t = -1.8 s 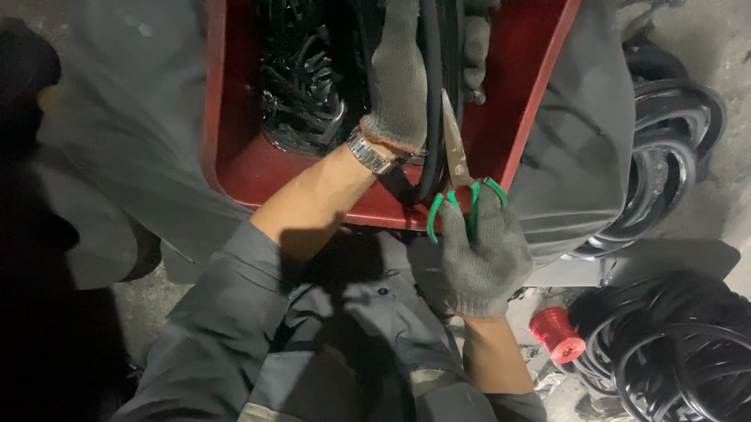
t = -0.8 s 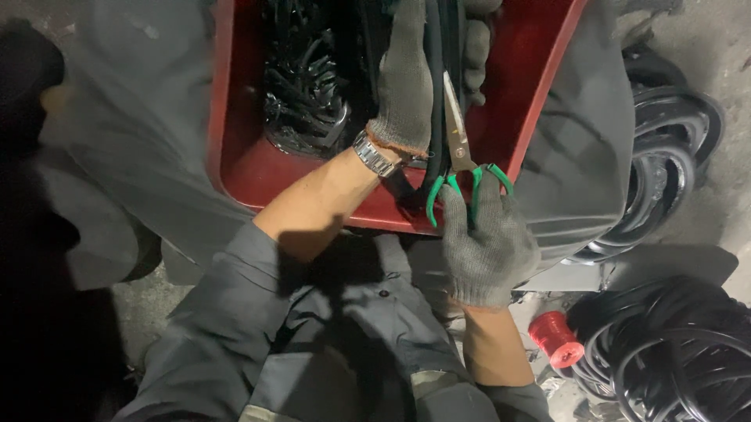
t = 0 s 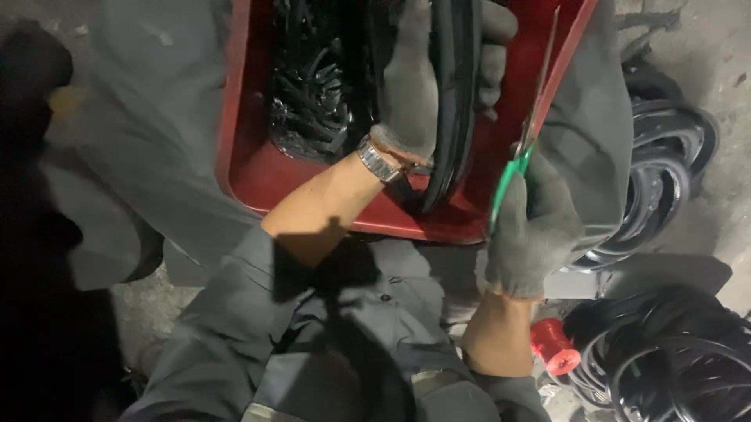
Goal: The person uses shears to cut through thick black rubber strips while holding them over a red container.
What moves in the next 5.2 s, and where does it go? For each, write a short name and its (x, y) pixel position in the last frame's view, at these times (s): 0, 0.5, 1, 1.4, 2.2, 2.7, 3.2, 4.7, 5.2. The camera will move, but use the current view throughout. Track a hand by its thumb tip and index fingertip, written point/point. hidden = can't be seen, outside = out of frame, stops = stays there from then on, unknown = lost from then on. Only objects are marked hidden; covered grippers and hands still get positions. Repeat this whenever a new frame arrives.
green-handled shears: (523, 148) (491, 201) (462, 179) (467, 187) (458, 176) (461, 167) (460, 186) (464, 173) (461, 166)
thick black rubber ring: (455, 84) (502, 41) (456, 63) (456, 66) (445, 72) stops
left hand: (407, 14)/(490, 44) outside outside/(491, 9) outside/(483, 2) outside/(463, 13) outside/(450, 27) outside/(466, 9) outside/(455, 4) outside/(463, 18)
right hand: (517, 175)/(531, 148) (471, 228)/(503, 203) (448, 203)/(479, 185) (455, 208)/(487, 186) (443, 199)/(473, 181) (443, 189)/(475, 172) (449, 208)/(478, 184) (447, 194)/(486, 173) (444, 186)/(479, 167)

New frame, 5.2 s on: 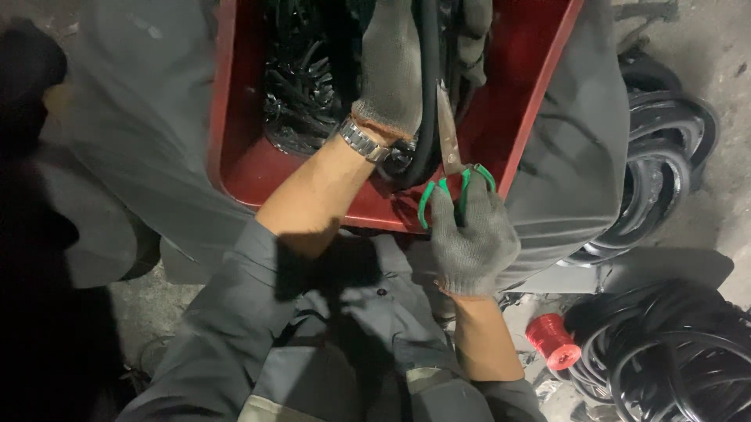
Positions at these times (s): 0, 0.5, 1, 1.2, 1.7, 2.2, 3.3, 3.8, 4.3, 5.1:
green-handled shears: (452, 164) (453, 163) (450, 154) (453, 151) (455, 163) (456, 155) (454, 139) (458, 142) (455, 135) (463, 149)
left hand: outside/(450, 16) (392, 0)/(435, 15) outside/(442, 6) outside/(440, 15) outside/(430, 10) (411, 7)/(436, 17) outside/(439, 30) outside/(443, 9) outside/(447, 14) outside/(454, 14)
right hand: (435, 185)/(470, 165) (440, 185)/(471, 162) (434, 179)/(468, 157) (437, 178)/(469, 156) (444, 186)/(470, 163) (440, 180)/(471, 160) (441, 166)/(472, 147) (439, 174)/(471, 152) (435, 164)/(475, 140) (445, 176)/(479, 149)

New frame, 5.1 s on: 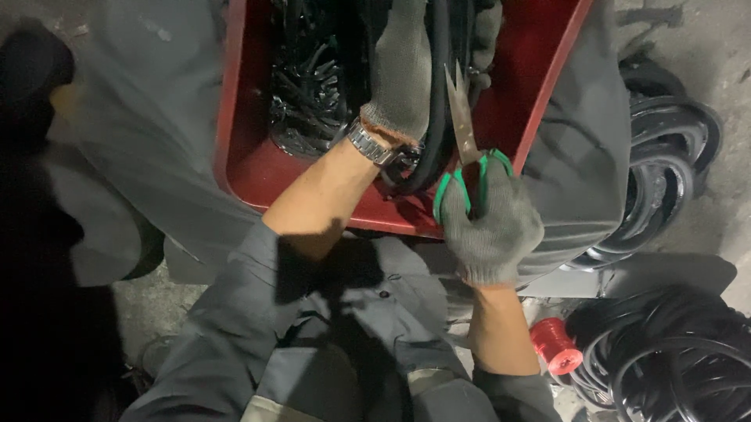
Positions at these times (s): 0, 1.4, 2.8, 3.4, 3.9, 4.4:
green-handled shears: (468, 151) (471, 133) (478, 128) (505, 187) (469, 174) (469, 173)
thick black rubber ring: (444, 63) (447, 60) (454, 62) (528, 36) (476, 65) (468, 73)
left hand: outside/(460, 20) outside/(496, 5) outside/(492, 19) outside outside/(515, 24) outside/(501, 39)
right hand: (450, 178)/(484, 151) (451, 162)/(488, 140) (460, 155)/(494, 138) (482, 213)/(523, 185) (452, 197)/(487, 177) (454, 194)/(487, 174)

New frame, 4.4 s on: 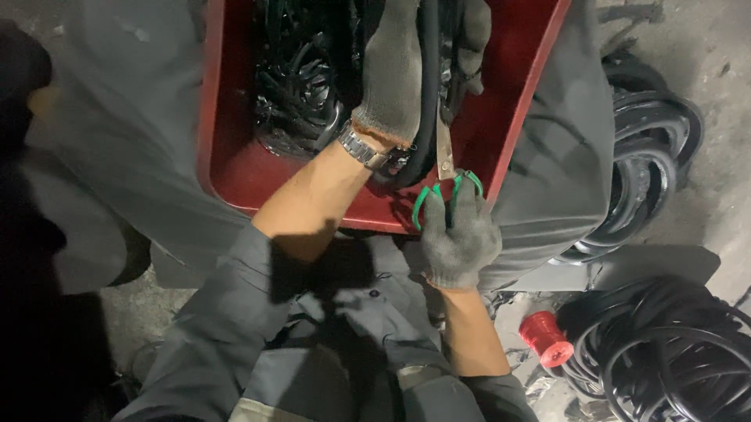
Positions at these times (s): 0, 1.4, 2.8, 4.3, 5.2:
green-handled shears: (446, 169) (450, 176) (447, 168) (453, 135) (497, 134)
thick black rubber ring: (432, 68) (436, 73) (435, 70) (433, 70) (492, 59)
left hand: outside/(464, 33) outside/(464, 29) outside/(461, 38) outside/(476, 49) (495, 75)/(457, 75)
right hand: (432, 191)/(463, 170) (436, 202)/(466, 177) (430, 193)/(463, 165) (433, 163)/(470, 141) (499, 158)/(487, 143)

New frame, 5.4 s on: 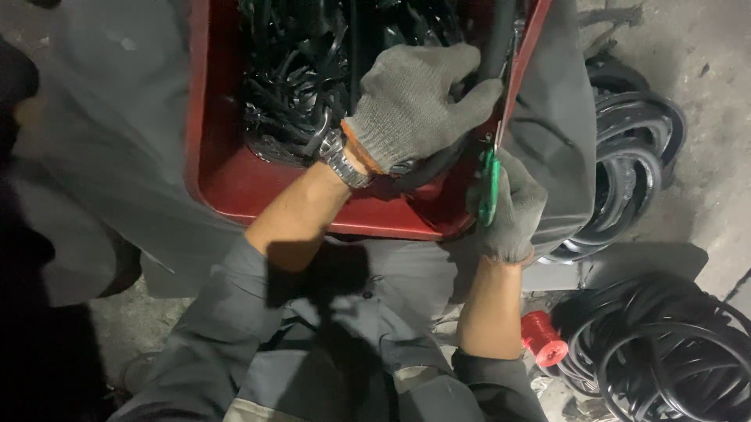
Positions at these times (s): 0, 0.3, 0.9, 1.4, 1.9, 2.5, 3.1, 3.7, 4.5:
green-handled shears: (496, 141) (505, 146) (501, 153) (499, 154) (452, 166) (458, 161) (442, 150) stops
thick black rubber ring: (493, 64) (504, 65) (500, 72) (496, 70) (438, 67) (464, 39) (438, 57) stops
left hand: (498, 83)/(457, 89) (481, 91)/(493, 81) (465, 90)/(482, 77) (466, 72)/(472, 66) outside outside (416, 5)/(421, 18) (419, 23)/(423, 29) (418, 16)/(424, 20)
right hand: (499, 164)/(485, 149) (508, 167)/(490, 156) (504, 169)/(485, 159) (505, 172)/(483, 158) (457, 188)/(442, 171) (435, 189)/(473, 161) (426, 176)/(459, 155) stops

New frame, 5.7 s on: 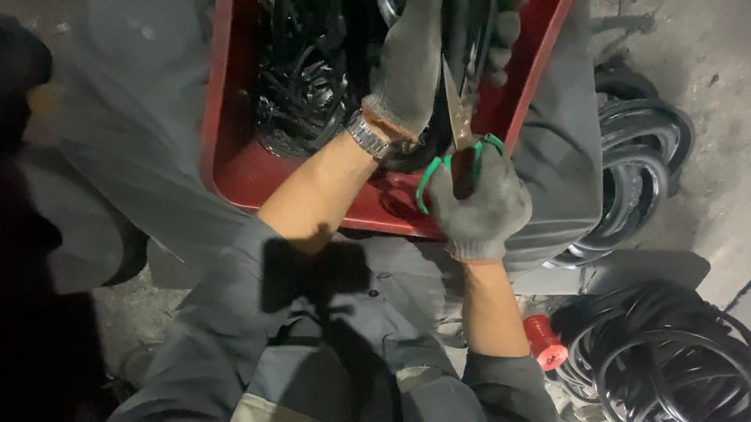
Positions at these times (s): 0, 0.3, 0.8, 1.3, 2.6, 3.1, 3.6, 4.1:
green-handled shears: (462, 135) (465, 127) (473, 120) (481, 128) (485, 126) (478, 142) (481, 130) (485, 141)
thick black rubber ring: (461, 49) (466, 49) (476, 47) (470, 54) (474, 56) (479, 61) (469, 66) (478, 61)
left hand: outside outside/(476, 22) (458, 12)/(481, 24) (454, 2)/(501, 30) outside/(516, 37) (462, 28)/outside (453, 6)/(508, 19) (453, 21)/(491, 24)
right hand: (441, 162)/(476, 138) (440, 157)/(477, 136) (446, 147)/(479, 130) (457, 156)/(492, 136) (463, 153)/(491, 139) (450, 172)/(487, 152) (459, 157)/(493, 140) (462, 167)/(486, 155)

